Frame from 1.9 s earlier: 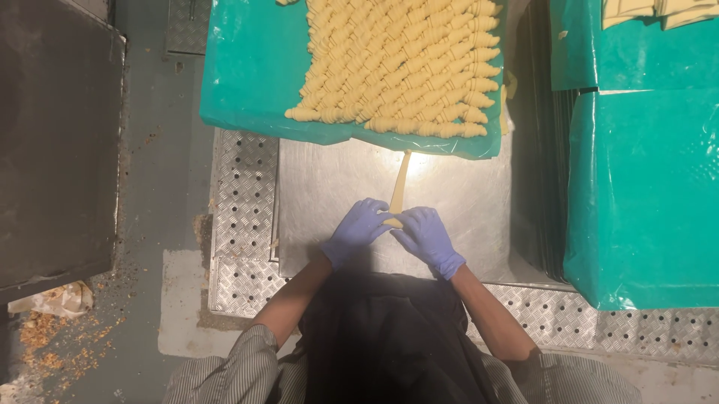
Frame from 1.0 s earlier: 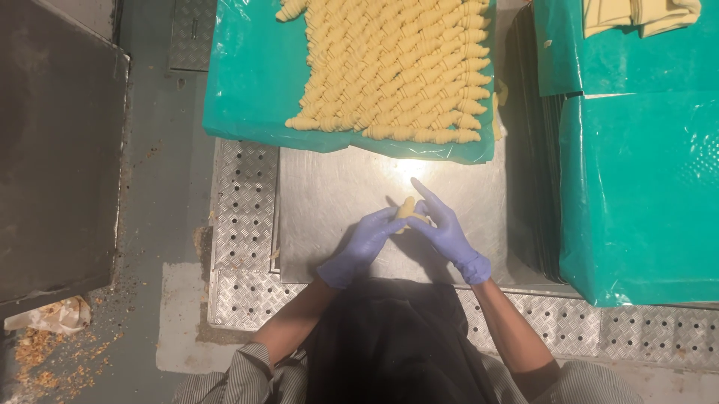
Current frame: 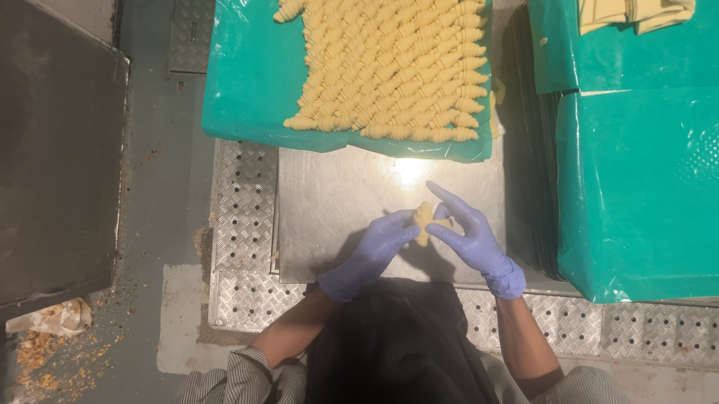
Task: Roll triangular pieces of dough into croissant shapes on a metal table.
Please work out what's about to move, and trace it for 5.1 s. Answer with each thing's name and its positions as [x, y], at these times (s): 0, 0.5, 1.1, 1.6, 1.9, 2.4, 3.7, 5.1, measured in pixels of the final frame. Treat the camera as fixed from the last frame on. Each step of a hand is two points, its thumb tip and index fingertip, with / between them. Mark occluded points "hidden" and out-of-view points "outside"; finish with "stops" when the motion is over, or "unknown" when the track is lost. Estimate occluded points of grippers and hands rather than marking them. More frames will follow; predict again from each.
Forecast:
yellow croissant dough piece: [424, 222] [423, 223] [422, 222] [424, 222] [423, 221] [425, 219] [418, 218] [294, 22]
left hand: [415, 229]/[427, 213] [411, 224]/[424, 210] [413, 227]/[429, 215] [414, 228]/[431, 218] [414, 227]/[430, 213] [416, 230]/[431, 214] [415, 224]/[425, 209] [299, 38]/[293, 17]
right hand: [429, 229]/[432, 185] [434, 229]/[437, 186] [432, 229]/[436, 187] [435, 228]/[437, 188] [433, 227]/[437, 187] [435, 224]/[438, 186] [430, 218]/[433, 185] [445, 189]/[454, 168]

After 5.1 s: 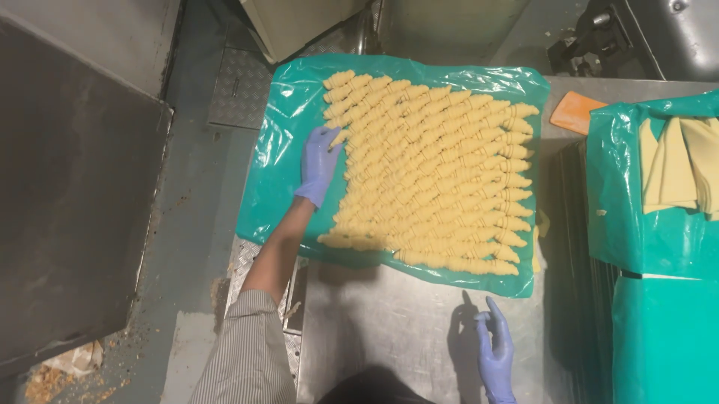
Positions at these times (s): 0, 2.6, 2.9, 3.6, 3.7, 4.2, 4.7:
yellow croissant dough piece: [338, 138] hidden [330, 167] stops
yellow croissant dough piece: hidden hidden [406, 330] [404, 388] [401, 390] [403, 369] [409, 351]
right hand: [477, 324]/[489, 300] [537, 259]/[525, 241] [443, 366]/[434, 357] [408, 366]/[397, 361] [406, 368]/[396, 362] [408, 341]/[399, 338] [423, 277]/[413, 278]

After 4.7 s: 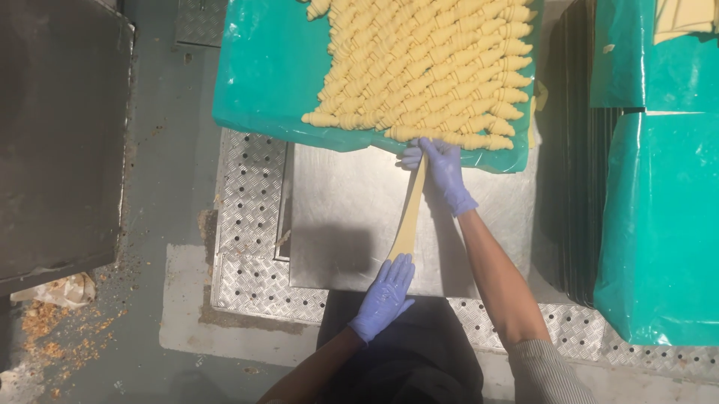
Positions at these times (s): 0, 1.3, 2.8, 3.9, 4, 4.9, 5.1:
left hand: [414, 301]/[411, 262] [391, 260]/[389, 258] [397, 258]/[399, 248] [394, 260]/[398, 255] [395, 258]/[397, 253] [400, 255]/[401, 246] [401, 253]/[402, 244]
right hand: [423, 138]/[413, 143] [411, 263]/[410, 257] [406, 262]/[411, 252] [403, 262]/[406, 258] [404, 262]/[404, 256] [406, 255]/[407, 248] [407, 254]/[408, 246]

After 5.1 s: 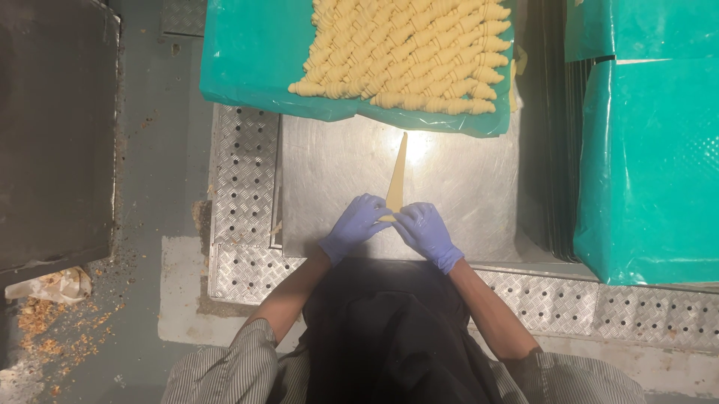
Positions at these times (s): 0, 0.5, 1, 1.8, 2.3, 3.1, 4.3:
yellow croissant dough piece: [394, 199] [396, 196] [398, 195] [410, 191] [423, 194] [435, 199] [428, 195]
left hand: [390, 224]/[391, 216] [392, 218]/[394, 205] [395, 208]/[398, 194] [399, 193]/[415, 186] [420, 209]/[426, 191] [426, 207]/[433, 186] [426, 206]/[432, 188]
right hand: [395, 225]/[396, 216] [396, 220]/[398, 209] [398, 213]/[400, 199] [413, 202]/[418, 157] [425, 210]/[432, 159] [447, 204]/[451, 162] [441, 200]/[446, 161]

